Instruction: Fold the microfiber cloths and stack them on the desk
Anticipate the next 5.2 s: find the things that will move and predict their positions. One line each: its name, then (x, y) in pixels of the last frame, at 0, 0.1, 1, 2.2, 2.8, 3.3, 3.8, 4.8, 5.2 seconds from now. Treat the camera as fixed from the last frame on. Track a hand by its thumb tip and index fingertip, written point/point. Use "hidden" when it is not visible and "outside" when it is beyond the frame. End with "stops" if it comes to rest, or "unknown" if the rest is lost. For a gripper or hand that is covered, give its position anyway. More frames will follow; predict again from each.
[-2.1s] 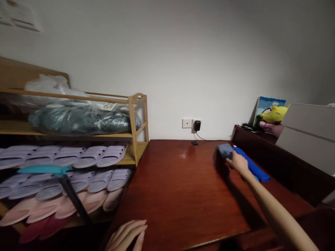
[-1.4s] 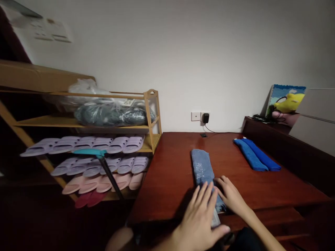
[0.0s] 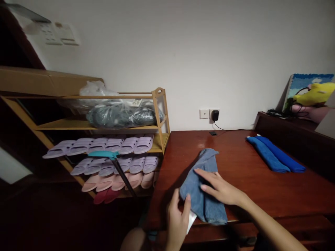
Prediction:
gray-blue microfiber towel: (205, 187) (200, 185) (207, 187) (212, 184) (212, 182) (214, 183) (212, 184) (207, 184) (212, 185)
rolled bright blue cloth: (267, 154) (267, 154) (267, 154) (267, 154) (265, 152) (263, 146) (266, 151) stops
rolled dark royal blue cloth: (281, 154) (281, 154) (281, 154) (281, 154) (279, 152) (277, 148) (279, 151) stops
left hand: (189, 194)/(187, 187) (177, 202)/(175, 194) (194, 196)/(193, 181) (197, 173)/(196, 162) (195, 172)/(195, 161) (195, 172)/(195, 161) (194, 172)/(194, 161) (192, 176)/(189, 164) (183, 170)/(182, 159)
right hand: (204, 187)/(196, 170) (195, 198)/(187, 179) (238, 185)/(229, 175) (236, 193)/(232, 174) (266, 164)/(270, 156) (260, 155)/(267, 149) (224, 155)/(226, 150) (232, 200)/(225, 183) (168, 245)/(168, 217)

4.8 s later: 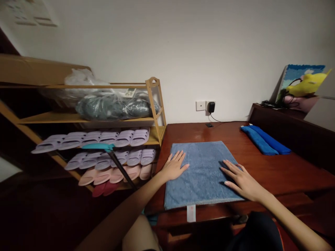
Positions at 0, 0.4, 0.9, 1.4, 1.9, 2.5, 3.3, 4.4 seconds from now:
gray-blue microfiber towel: (203, 172) (208, 172) (206, 172) (207, 175) (215, 171) (213, 172) (214, 171) (215, 173)
left hand: (189, 165)/(186, 154) (180, 160)/(179, 150) (165, 158)/(167, 154) (180, 163)/(177, 153) (185, 164)/(180, 154) (194, 158)/(189, 149) (184, 159)/(182, 149) (184, 160)/(182, 150)
right hand: (226, 184)/(220, 170) (168, 225)/(167, 202) (171, 198)/(172, 209) (219, 169)/(220, 171) (271, 180)/(275, 183) (227, 155)/(227, 148) (248, 153)/(248, 148) (257, 151)/(254, 143)

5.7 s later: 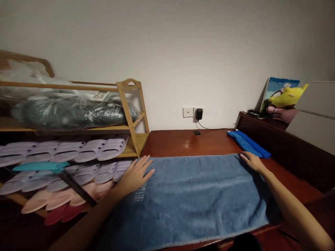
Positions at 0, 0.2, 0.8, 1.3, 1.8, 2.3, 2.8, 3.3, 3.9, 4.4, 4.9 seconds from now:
left hand: (153, 171)/(153, 161) (155, 169)/(153, 159) (155, 170)/(154, 159) (155, 173)/(156, 161) (154, 246)/(168, 204) (190, 165)/(186, 156) (191, 162)/(193, 154) unknown
right hand: (240, 155)/(239, 153) (236, 159)/(237, 153) (262, 193)/(259, 177) (277, 206)/(274, 186) (259, 225)/(252, 200) (225, 162)/(227, 155) (221, 168)/(220, 157) unknown

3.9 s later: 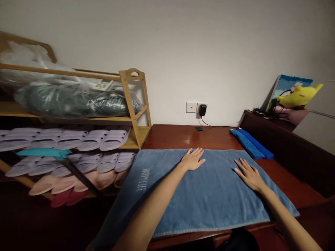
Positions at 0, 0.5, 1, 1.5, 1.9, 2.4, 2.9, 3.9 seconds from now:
right hand: (235, 170)/(235, 160) (256, 183)/(253, 170) (258, 176)/(254, 166) (237, 160)/(239, 154) (239, 167)/(239, 159) (234, 195)/(230, 177) (242, 196)/(240, 177) unknown

